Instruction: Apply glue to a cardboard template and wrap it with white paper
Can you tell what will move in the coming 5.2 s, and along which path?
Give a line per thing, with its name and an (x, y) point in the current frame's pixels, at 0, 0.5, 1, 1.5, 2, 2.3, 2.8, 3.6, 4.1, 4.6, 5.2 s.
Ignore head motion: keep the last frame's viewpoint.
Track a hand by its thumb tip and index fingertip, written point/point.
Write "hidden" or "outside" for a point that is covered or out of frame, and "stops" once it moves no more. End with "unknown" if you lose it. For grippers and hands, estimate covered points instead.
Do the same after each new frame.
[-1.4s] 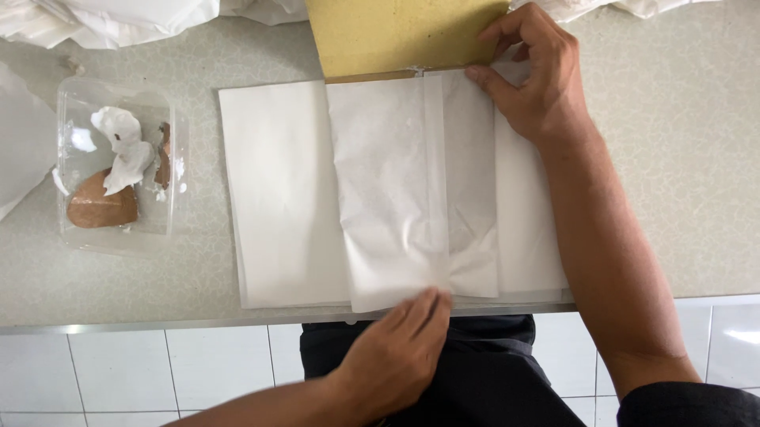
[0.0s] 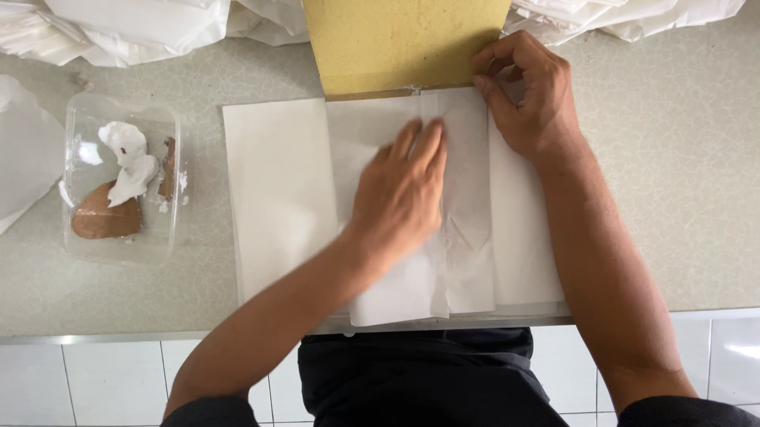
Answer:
left hand: (426, 171)/(438, 131) (451, 230)/(447, 185) (453, 224)/(474, 166) (438, 151)/(437, 112) (445, 150)/(455, 108) (448, 157)/(457, 119) (468, 156)/(469, 116) (472, 231)/(498, 224) (492, 237)/(509, 215) (439, 177)/(438, 149) (439, 157)/(443, 133)

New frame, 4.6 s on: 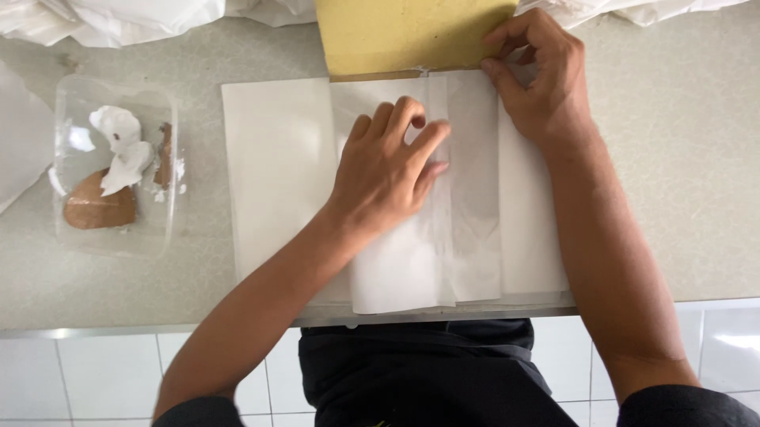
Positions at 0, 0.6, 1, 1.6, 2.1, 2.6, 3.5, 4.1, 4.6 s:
yellow and brown cardboard template: (412, 36) (413, 34) (413, 34) (412, 31) (410, 29) (413, 30) (419, 24) (405, 139) (410, 145)
folded white paper wrapper: (419, 192) (419, 194) (418, 195) (419, 195) (418, 194) (419, 195) (423, 194) (397, 270) (393, 291)
left hand: (446, 167)/(445, 137) (445, 146)/(451, 120) (443, 143)/(447, 122) (446, 157)/(445, 132) (444, 172)/(446, 138) (447, 159)/(452, 122) (426, 216)/(402, 153) (388, 94)/(367, 73) (334, 56)/(320, 34)
right hand: (491, 66)/(495, 46) (491, 68)/(495, 47) (491, 68)/(493, 48) (494, 68)/(495, 49) (492, 68)/(494, 48) (491, 68)/(493, 48) (496, 66)/outside (493, 53)/(499, 27) (495, 65)/(517, 4)

